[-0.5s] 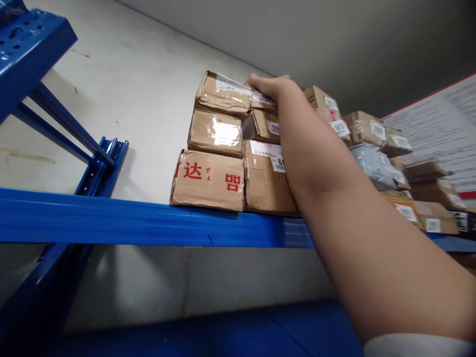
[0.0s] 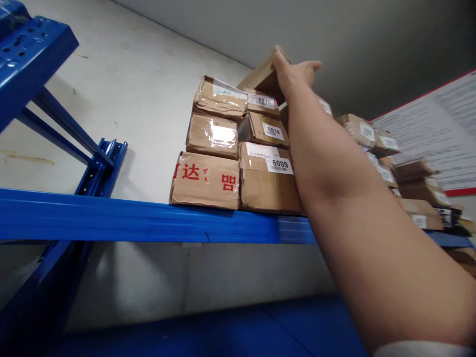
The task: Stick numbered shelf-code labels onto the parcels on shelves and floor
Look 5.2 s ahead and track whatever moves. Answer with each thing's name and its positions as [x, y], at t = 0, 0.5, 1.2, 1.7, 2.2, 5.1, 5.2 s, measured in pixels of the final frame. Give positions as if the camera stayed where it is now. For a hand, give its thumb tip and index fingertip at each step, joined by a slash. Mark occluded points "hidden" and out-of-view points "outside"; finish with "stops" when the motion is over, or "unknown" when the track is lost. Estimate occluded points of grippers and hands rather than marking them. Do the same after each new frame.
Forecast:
flat cardboard box 6016: [265, 78] [318, 142] hidden hidden hidden [257, 79] [257, 79]

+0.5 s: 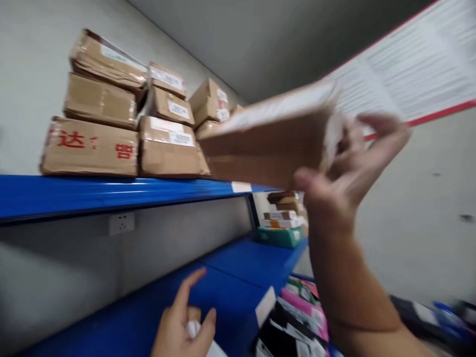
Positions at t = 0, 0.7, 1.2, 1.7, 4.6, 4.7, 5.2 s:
long strip of numbered labels: hidden outside outside outside [173, 330] [181, 343] outside
flat cardboard box 6016: [207, 122] [300, 300] [315, 339] [303, 341] [165, 58] stops
label sticker 6017: hidden outside hidden hidden hidden hidden [214, 335]

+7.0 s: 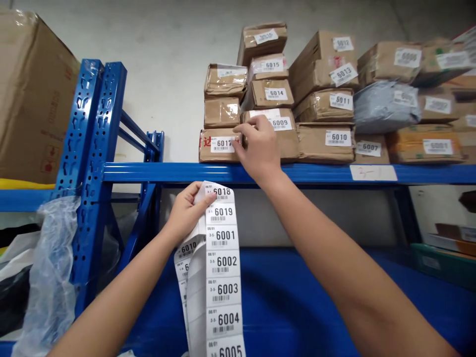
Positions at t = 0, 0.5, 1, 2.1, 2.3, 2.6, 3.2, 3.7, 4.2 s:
long strip of numbered labels: [222, 268] [230, 265] [221, 232] [243, 199] [209, 189] [210, 197] [220, 199] [216, 212] [219, 226]
taped cardboard box 6019: [226, 79] [226, 79] [226, 79] [226, 79] [226, 79] [227, 79] [221, 64] [214, 58] [218, 65]
label sticker 6018: [220, 192] [233, 191] [217, 114] [224, 113] [224, 113] [224, 113] [224, 113] [224, 113] hidden
label sticker 6019: [221, 213] [234, 212] [221, 162] [216, 101] [227, 78] [229, 80] [225, 68] [222, 69] hidden
label sticker 6001: [222, 237] [232, 236] [220, 175] hidden hidden hidden hidden hidden hidden
label sticker 6002: [223, 264] [230, 261] [220, 193] hidden hidden hidden hidden hidden hidden
label sticker 6003: [224, 292] [228, 285] [220, 221] hidden hidden hidden hidden hidden hidden
left hand: [216, 194]/[214, 195] [232, 196]/[231, 198] [221, 155]/[216, 159] [204, 108]/[195, 136] [194, 89]/[192, 101] [214, 77]/[200, 59] [209, 89]/[191, 46] [205, 88]/[186, 43] [197, 126]/[188, 108]
right hand: [232, 141]/[231, 133] [234, 189]/[238, 186] [218, 107]/[220, 109] [214, 90]/[223, 92] [224, 72]/[233, 71] [235, 80]/[242, 72] [230, 76]/[238, 38] [226, 75]/[238, 17] [238, 128]/[254, 105]

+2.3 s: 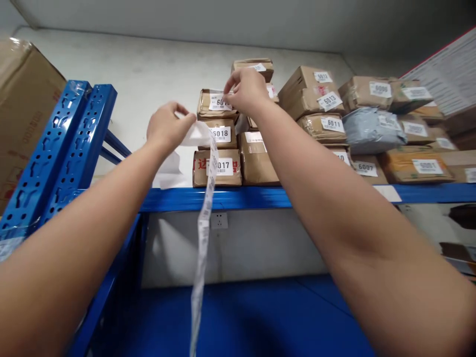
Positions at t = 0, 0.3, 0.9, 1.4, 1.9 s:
long strip of numbered labels: [205, 218] [205, 226] [218, 232] [215, 254] [220, 278]
taped cardboard box 6019: [216, 103] [220, 104] [215, 87] [209, 75] [214, 80]
label sticker 6019: [221, 102] [223, 103] [220, 91] [217, 89] hidden
left hand: [187, 110]/[185, 122] [207, 100]/[193, 85] [203, 110]/[184, 68] [199, 109]/[178, 62] [190, 148]/[180, 128]
right hand: [217, 96]/[226, 95] [228, 104]/[235, 97] [225, 99]/[232, 65] [222, 96]/[234, 41] [237, 151]/[256, 126]

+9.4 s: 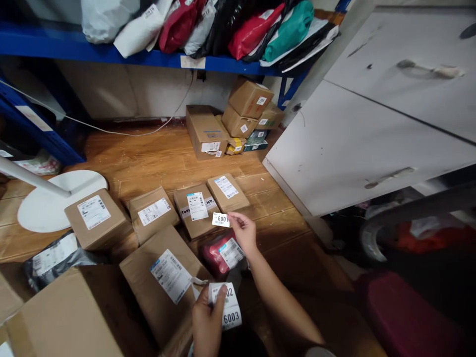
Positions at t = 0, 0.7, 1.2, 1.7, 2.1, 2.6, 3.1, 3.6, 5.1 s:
long strip of numbered labels: [226, 305] [233, 322] [225, 311] [217, 300] [212, 294] [212, 313] [235, 332] [228, 331] [214, 308]
label sticker 6001: [221, 219] [235, 215] [238, 213] hidden hidden hidden hidden hidden hidden
label sticker 6002: [224, 294] [232, 316] [224, 304] [215, 291] [204, 270] [204, 287] [206, 236] hidden hidden
label sticker 6003: [230, 318] hidden hidden [222, 312] [211, 289] [211, 306] [230, 309] [223, 306] [172, 226]
left hand: [225, 286]/[224, 290] [232, 307]/[232, 317] unknown
right hand: [229, 217]/[227, 214] [235, 213]/[242, 214] [239, 211]/[244, 213] [246, 204]/[238, 209] [203, 266]/[203, 264] [206, 284]/[206, 282] [212, 238]/[210, 238] [212, 232]/[213, 227] [172, 226]/[176, 223]

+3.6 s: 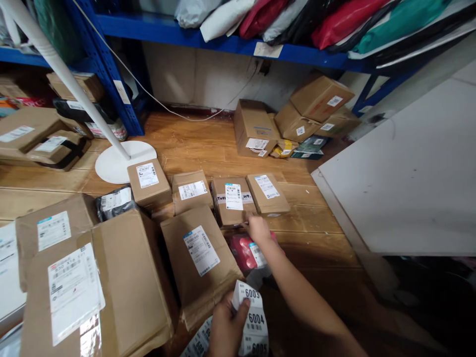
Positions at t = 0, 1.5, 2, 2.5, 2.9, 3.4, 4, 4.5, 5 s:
long strip of numbered labels: [251, 319] [239, 292] [241, 291] [243, 290] [243, 290] [243, 288] [241, 293] [235, 294] [214, 284]
label sticker 6003: [249, 295] [213, 203] [199, 211] [198, 212] [199, 212] [200, 212] [201, 213] [201, 213] hidden
left hand: [248, 297]/[250, 301] [235, 281]/[235, 281] [234, 290]/[233, 283] [234, 289]/[231, 283] [234, 289]/[232, 282] [235, 290]/[234, 283] [232, 289]/[233, 283] [224, 288]/[219, 278] [202, 274]/[209, 266]
right hand: [244, 224]/[246, 220] [215, 202]/[216, 202] [199, 207]/[202, 208] [200, 207]/[201, 209] [200, 213]/[202, 212] [201, 214]/[200, 213] [205, 208]/[206, 207] [207, 215]/[206, 215] [204, 246]/[202, 244]

